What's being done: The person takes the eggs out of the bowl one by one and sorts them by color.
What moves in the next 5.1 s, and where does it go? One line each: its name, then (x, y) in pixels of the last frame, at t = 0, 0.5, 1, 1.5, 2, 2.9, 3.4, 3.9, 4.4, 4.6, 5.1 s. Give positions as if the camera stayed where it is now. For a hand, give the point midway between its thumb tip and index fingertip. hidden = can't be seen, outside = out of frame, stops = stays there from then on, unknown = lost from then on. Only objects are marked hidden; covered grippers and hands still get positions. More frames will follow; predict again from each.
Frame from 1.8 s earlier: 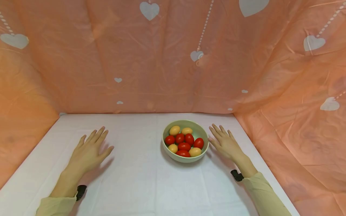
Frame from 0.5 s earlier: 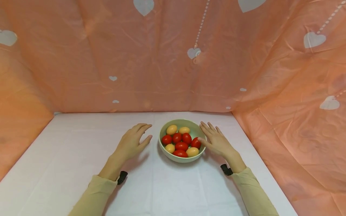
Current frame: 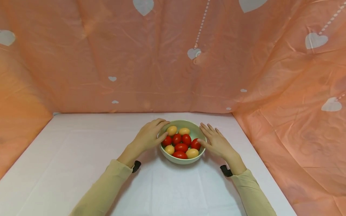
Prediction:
red egg: (187, 140) (187, 140) (187, 140) (188, 141) (187, 138) (167, 125) (138, 123) (114, 128) (93, 136) (89, 138) (88, 139)
left hand: (167, 128) (177, 131) (187, 139) (188, 141) (187, 138) (167, 125) (139, 122) (114, 129) (95, 137) (92, 138) (90, 138)

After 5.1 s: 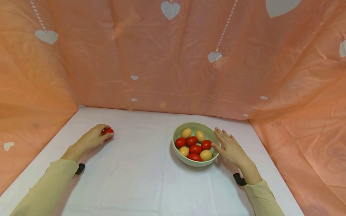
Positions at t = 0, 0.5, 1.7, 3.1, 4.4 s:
left hand: (110, 132) (109, 132) (110, 128) (165, 119) (192, 142)

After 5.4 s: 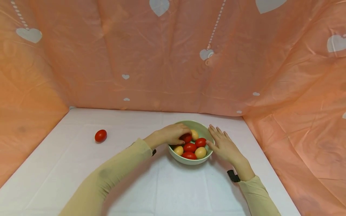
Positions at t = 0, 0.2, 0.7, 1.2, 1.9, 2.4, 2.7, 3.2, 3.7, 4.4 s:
red egg: (187, 137) (186, 137) (182, 131) (169, 127) (146, 128) (128, 130) (121, 131) (114, 133) stops
left hand: (186, 139) (186, 138) (182, 133) (168, 127) (145, 129) (127, 131) (119, 132) (112, 134) stops

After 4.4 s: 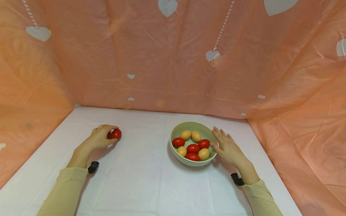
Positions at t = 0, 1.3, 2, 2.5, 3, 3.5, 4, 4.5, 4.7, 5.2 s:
red egg: (193, 149) (193, 149) (193, 149) (193, 149) (193, 149) (195, 149) (195, 146) (194, 141) (193, 138) (187, 130)
left hand: (115, 134) (132, 127) (165, 129) (187, 137) (193, 146) (193, 150) (194, 148) (195, 142) (194, 139) (187, 131)

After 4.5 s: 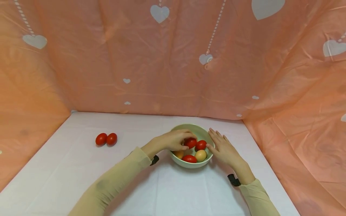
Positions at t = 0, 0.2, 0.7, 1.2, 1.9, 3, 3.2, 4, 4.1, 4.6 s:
red egg: (190, 143) (189, 140) (183, 132) (168, 126) (144, 127) (123, 137) stops
left hand: (191, 144) (190, 140) (183, 132) (168, 127) (145, 128) (123, 138) (123, 138) (122, 138) (122, 138) (126, 134)

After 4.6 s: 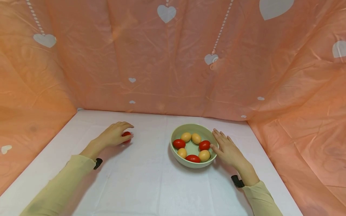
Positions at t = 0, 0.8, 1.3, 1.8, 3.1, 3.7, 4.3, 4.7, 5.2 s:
red egg: (204, 145) (204, 145) (204, 145) (204, 145) (205, 145) (203, 145) (200, 142) (197, 140) (189, 135)
left hand: (130, 132) (159, 127) (182, 132) (196, 139) (204, 146) (202, 146) (199, 142) (197, 140) (188, 136)

